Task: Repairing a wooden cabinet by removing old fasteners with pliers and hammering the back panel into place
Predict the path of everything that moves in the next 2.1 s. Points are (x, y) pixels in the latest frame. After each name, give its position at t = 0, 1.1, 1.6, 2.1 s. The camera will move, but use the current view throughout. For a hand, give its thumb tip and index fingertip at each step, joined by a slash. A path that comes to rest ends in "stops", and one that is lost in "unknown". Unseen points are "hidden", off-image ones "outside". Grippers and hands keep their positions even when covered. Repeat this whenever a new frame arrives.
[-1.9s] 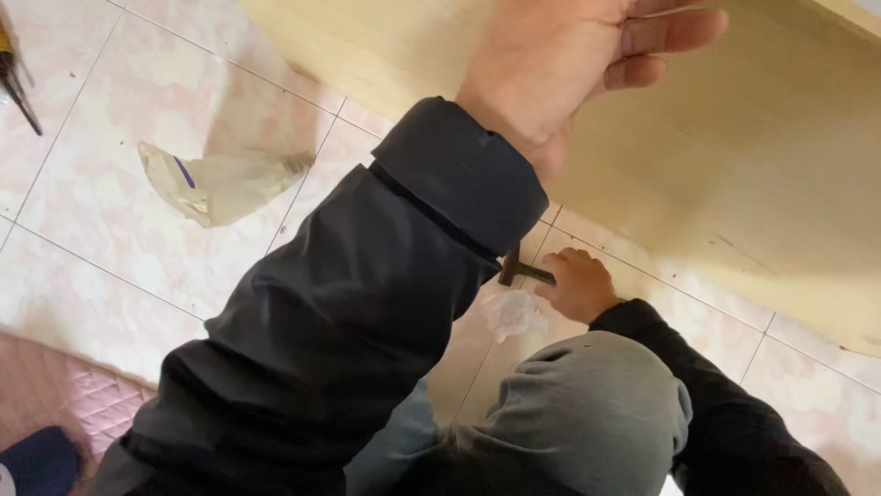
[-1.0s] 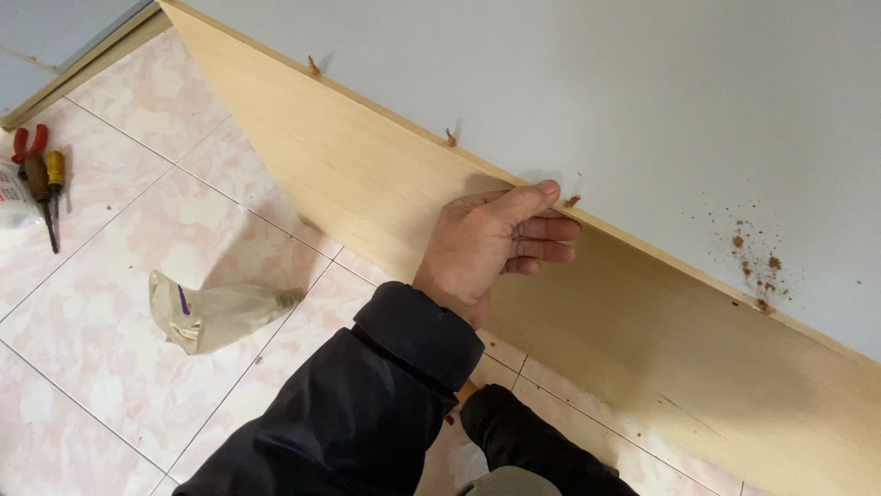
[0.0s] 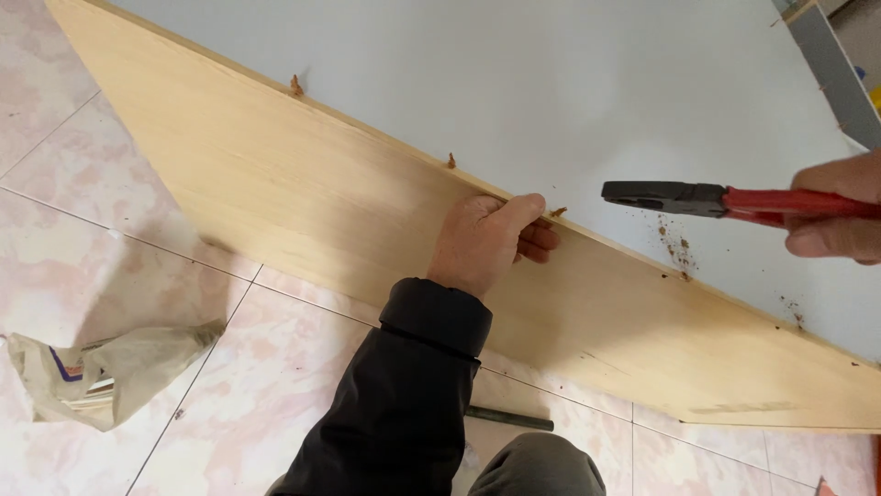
red-handled pliers: (730, 201) (662, 179) (687, 182) hidden
right hand: (788, 244)/(796, 246) (742, 167)/(746, 145) (769, 201)/(786, 171) unknown

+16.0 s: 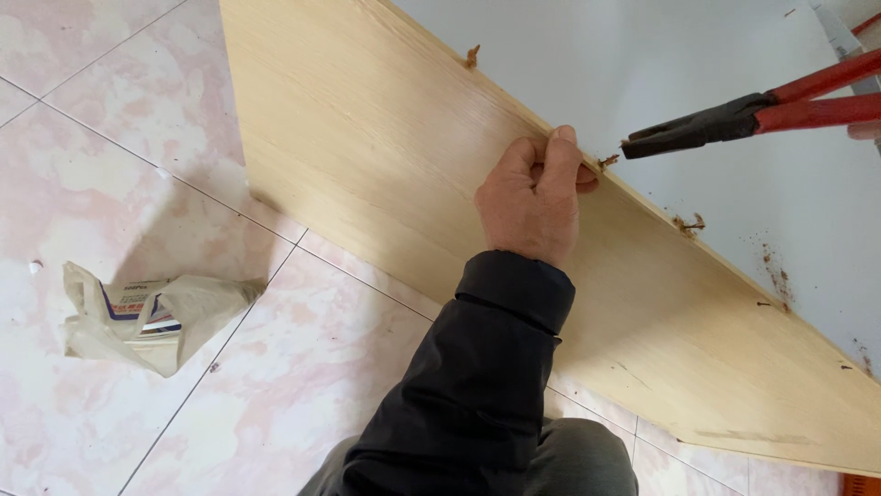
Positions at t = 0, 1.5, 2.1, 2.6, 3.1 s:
left hand: (565, 132)/(578, 165) (585, 118)/(592, 154) (547, 94)/(505, 82) (550, 102)/(490, 76) (549, 119)/(502, 75)

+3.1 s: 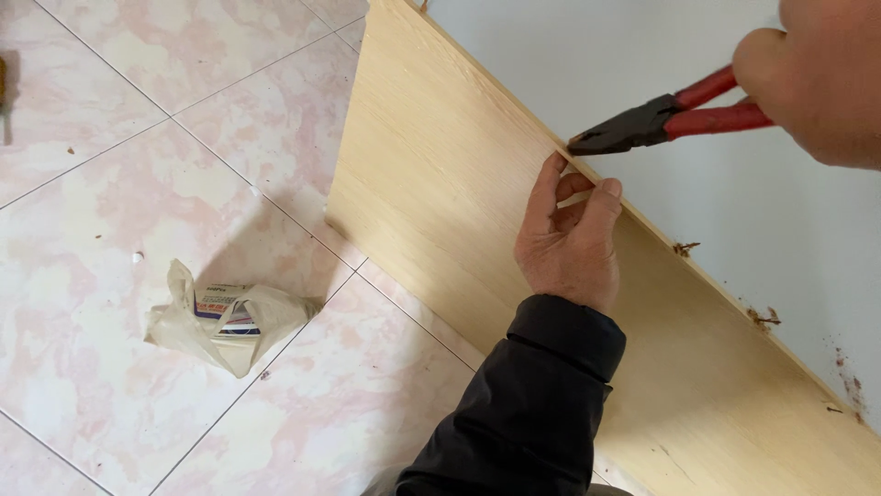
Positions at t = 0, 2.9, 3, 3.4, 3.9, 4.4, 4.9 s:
red-handled pliers: (677, 114) hidden (750, 163) (709, 379) (564, 455) (520, 458) (514, 469)
left hand: (608, 194)/(567, 154) (605, 171)/(545, 139) (604, 175)/(549, 134) (623, 203)/(590, 175) (780, 322)/(710, 310) (791, 372)/(774, 380) (749, 350)/(733, 359)

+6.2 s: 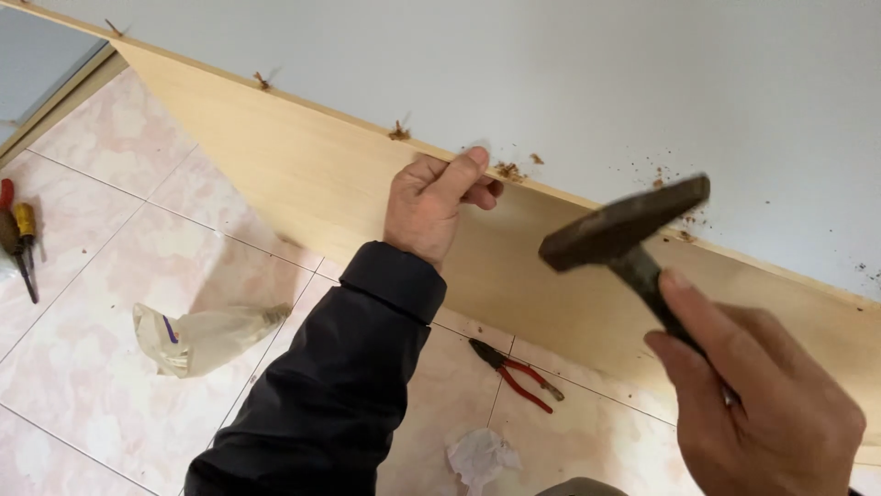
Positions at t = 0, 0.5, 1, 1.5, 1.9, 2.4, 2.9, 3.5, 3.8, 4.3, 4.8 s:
dark metal hammer: (652, 287) (562, 177) (551, 188) (552, 194) (639, 179) (610, 175) (564, 190) (617, 125) (538, 152) (520, 159) (521, 167)
left hand: (475, 156)/(477, 176) (468, 144)/(484, 177) (466, 145)/(481, 180) (467, 145)/(480, 179) (468, 142)/(484, 180) (470, 138)/(485, 170) (469, 138)/(486, 178) (464, 137)/(482, 176) (463, 137)/(481, 171) (468, 136)/(484, 173) (471, 142)/(485, 180)
right hand: (660, 342)/(677, 283) (608, 231)/(612, 174) (596, 241)/(605, 192) (589, 251)/(615, 199) (656, 242)/(713, 175) (638, 242)/(683, 173) (603, 244)/(629, 192) (660, 187)/(689, 101) (603, 214)/(605, 148) (597, 213)/(589, 148) (597, 218)/(586, 158)

